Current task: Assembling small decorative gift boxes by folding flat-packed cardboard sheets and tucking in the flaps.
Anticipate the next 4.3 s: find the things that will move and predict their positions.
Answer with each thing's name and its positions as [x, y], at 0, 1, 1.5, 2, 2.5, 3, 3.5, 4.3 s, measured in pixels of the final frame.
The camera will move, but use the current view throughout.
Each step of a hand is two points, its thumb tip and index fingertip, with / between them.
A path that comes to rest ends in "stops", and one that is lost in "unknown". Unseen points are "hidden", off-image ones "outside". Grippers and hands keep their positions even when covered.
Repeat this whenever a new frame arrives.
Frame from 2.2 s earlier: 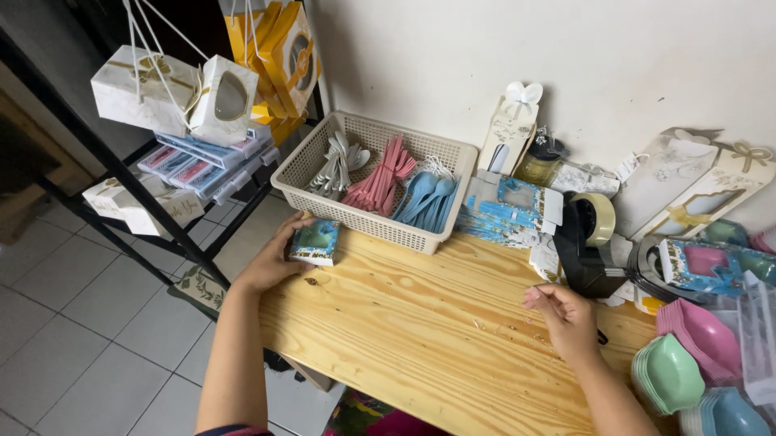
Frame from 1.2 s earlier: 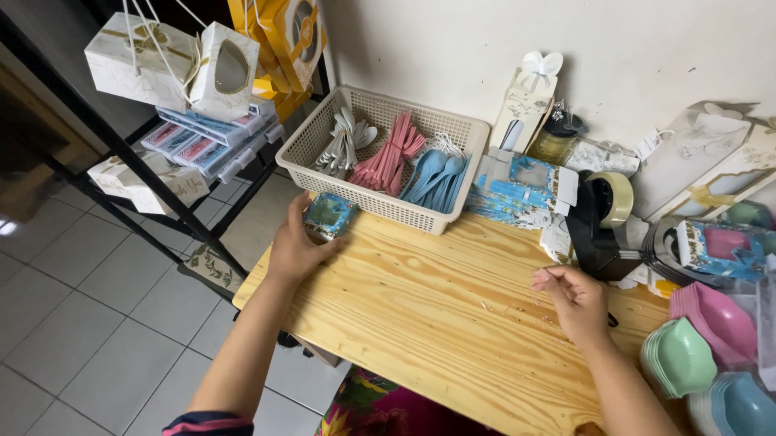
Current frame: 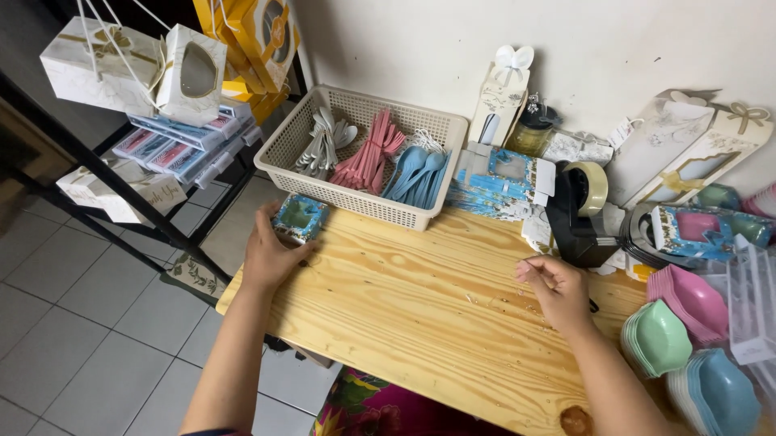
blue foldable window gift box: [509, 172] [509, 172] [509, 172] [505, 167] [508, 213] [523, 247] [518, 258] [521, 260]
left hand: [319, 244]/[279, 204] [323, 246]/[278, 208] [308, 230]/[260, 200] [286, 228]/[258, 208] [506, 266]/[476, 209] [515, 234]/[502, 220] [515, 247]/[507, 222] [504, 260]/[483, 219]
right hand: [525, 268]/[517, 268] [524, 267]/[517, 270] [522, 221]/[529, 193] [543, 205]/[527, 172] [521, 247]/[515, 227] [560, 265]/[572, 232] [539, 275]/[550, 240] [581, 263]/[587, 236]

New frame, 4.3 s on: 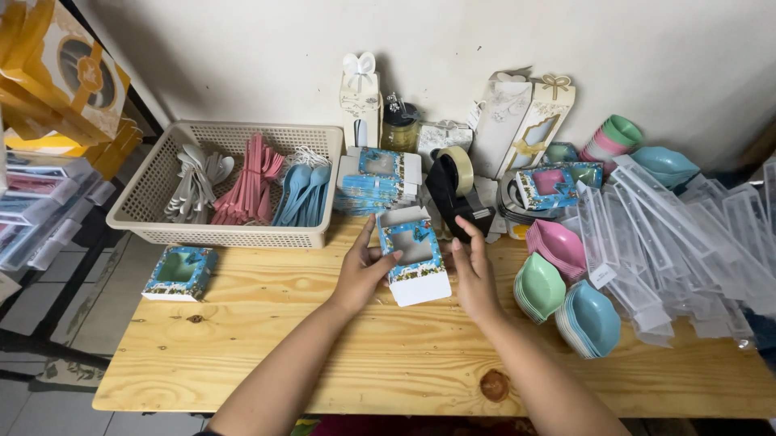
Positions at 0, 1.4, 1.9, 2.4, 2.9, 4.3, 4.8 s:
blue foldable window gift box: [412, 252] [424, 251] [418, 256] [419, 274] [418, 282] [413, 258] [409, 259]
left hand: [397, 257]/[373, 222] [406, 268]/[397, 220] [406, 270]/[404, 233] [404, 263]/[401, 237] [401, 258]/[403, 242] [435, 283]/[404, 229] [425, 280]/[421, 238]
right hand: [461, 241]/[461, 215] [434, 260]/[460, 214] [438, 260]/[442, 224] [445, 251]/[440, 234] [443, 253]/[439, 240] [438, 258]/[448, 259] [434, 257]/[445, 272]

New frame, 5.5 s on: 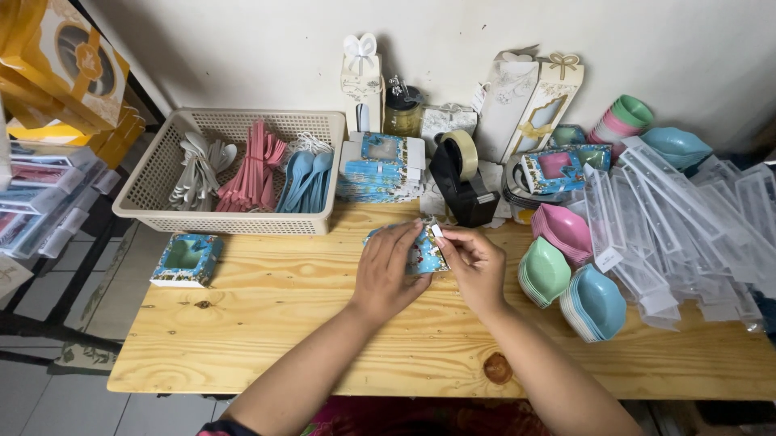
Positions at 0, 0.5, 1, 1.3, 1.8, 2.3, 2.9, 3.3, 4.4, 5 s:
blue foldable window gift box: [415, 248] [415, 247] [413, 244] [413, 245] [416, 244] [416, 243] [435, 219] [403, 224] [396, 225] [396, 226]
pink leaf-shaped dish: [566, 231] [566, 231] [566, 231] [566, 231] [566, 231] [566, 231] [566, 231] [566, 231] [564, 229] [497, 197]
left hand: [430, 266]/[422, 224] [431, 265]/[424, 225] [421, 260]/[408, 216] [422, 260]/[408, 216] [427, 261]/[412, 219] [427, 260]/[419, 226] [396, 236]/[391, 205] [392, 229]/[397, 218] [384, 223]/[383, 209] [384, 225]/[381, 208]
right hand: [441, 241]/[443, 234] [439, 241]/[438, 233] [440, 251]/[428, 222] [440, 249]/[427, 222] [417, 258]/[427, 215] [420, 258]/[424, 224] [429, 252]/[423, 236] [410, 272]/[394, 256] [552, 240]/[559, 207] [502, 168]/[493, 169]

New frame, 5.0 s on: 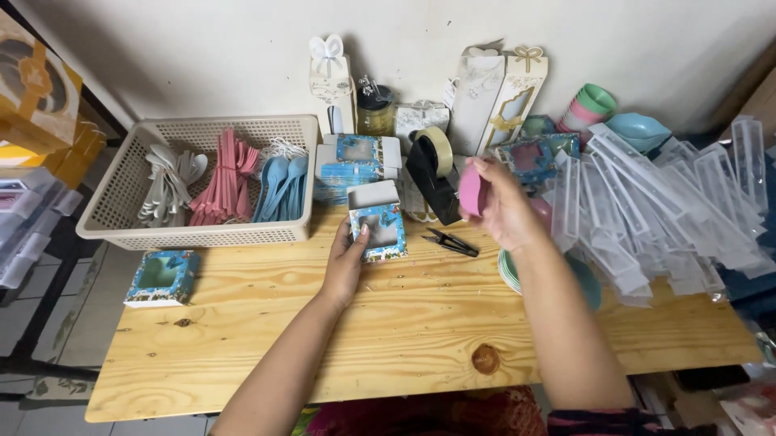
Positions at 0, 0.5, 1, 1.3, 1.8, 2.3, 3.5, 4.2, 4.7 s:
blue foldable window gift box: [377, 226] [393, 232] [391, 232] [387, 230] [385, 231] [385, 237] [390, 237] [399, 232] [399, 236]
pink leaf-shaped dish: [473, 191] [458, 197] [464, 199] [444, 201] [442, 202] [420, 219] [392, 237] [400, 239] [400, 242]
left hand: [365, 226]/[360, 209] [400, 251]/[366, 207] [375, 235]/[361, 221] [373, 230]/[360, 218] [371, 228]/[360, 219] [375, 232]/[365, 220] [379, 236]/[372, 224] [378, 241]/[383, 227] [390, 245]/[394, 223]
right hand: [476, 162]/[468, 163] [450, 199]/[471, 173] [473, 202]/[487, 184] [445, 206]/[466, 182] [467, 193]/[469, 190] [437, 211]/[429, 197] [411, 219]/[411, 214] [411, 222]/[414, 217] [408, 229]/[404, 229]

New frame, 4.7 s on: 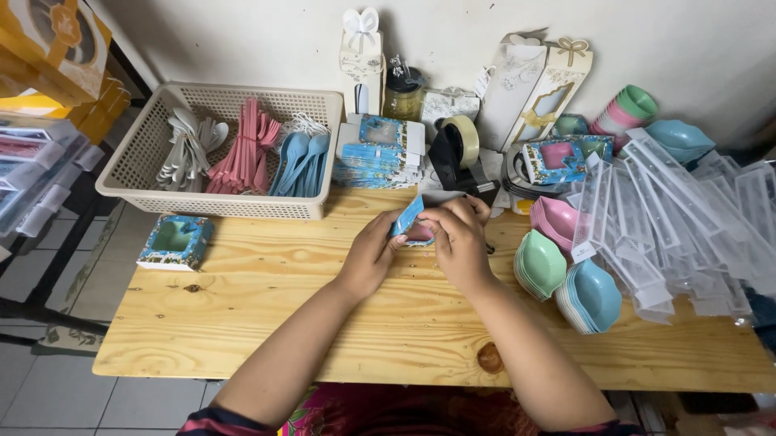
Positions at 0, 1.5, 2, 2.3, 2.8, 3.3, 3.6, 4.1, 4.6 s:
blue foldable window gift box: [416, 224] [411, 225] [411, 229] [411, 230] [412, 238] [411, 237] [406, 242] [409, 245] [401, 241]
pink leaf-shaped dish: [418, 230] [411, 227] [411, 231] [411, 232] [412, 238] [411, 237] [405, 242] [408, 246] [397, 248]
left hand: [406, 232]/[411, 210] [395, 225]/[393, 198] [393, 226]/[392, 204] [391, 224]/[392, 211] [395, 225]/[393, 215] [393, 224]/[376, 208] [391, 220]/[396, 210] [401, 229]/[383, 214] [390, 228]/[373, 213]
right hand: [425, 218]/[422, 217] [432, 213]/[431, 194] [434, 212]/[430, 196] [434, 214]/[433, 197] [433, 214]/[430, 208] [430, 215]/[443, 204] [424, 221]/[425, 216] [415, 229]/[429, 225] [406, 244]/[416, 219]

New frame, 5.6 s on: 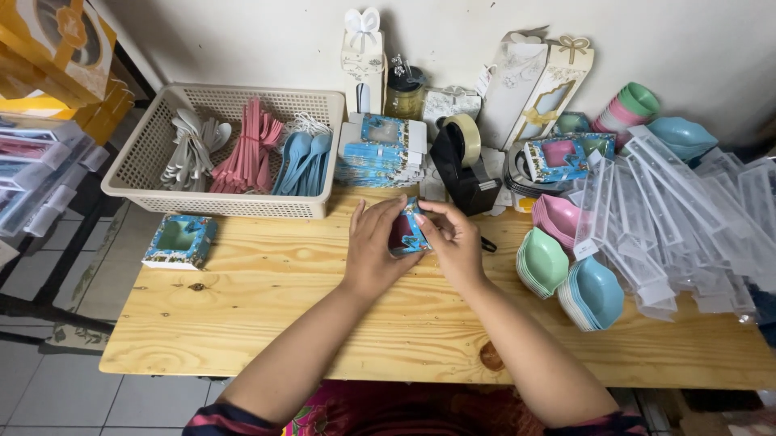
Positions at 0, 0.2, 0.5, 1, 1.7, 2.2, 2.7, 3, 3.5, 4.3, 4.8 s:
pink leaf-shaped dish: [401, 231] [401, 231] [401, 232] [403, 233] [397, 229] [394, 228] [417, 226] [411, 231] [412, 232] [412, 244] [405, 235]
left hand: [425, 251]/[406, 202] [426, 253]/[406, 203] [429, 252]/[406, 202] [431, 253]/[408, 204] [424, 249]/[398, 201] [424, 251]/[396, 198] [411, 232]/[402, 195] [402, 223]/[407, 213] [402, 221]/[407, 216] [403, 225]/[395, 221] [410, 272]/[398, 206]
right hand: [419, 219]/[419, 202] [420, 216]/[422, 205] [425, 215]/[428, 202] [425, 215]/[429, 205] [423, 230]/[416, 202] [424, 235]/[411, 202] [432, 218]/[421, 198] [419, 224]/[412, 205] [417, 223]/[410, 211] [414, 232]/[413, 207] [417, 274]/[412, 204]

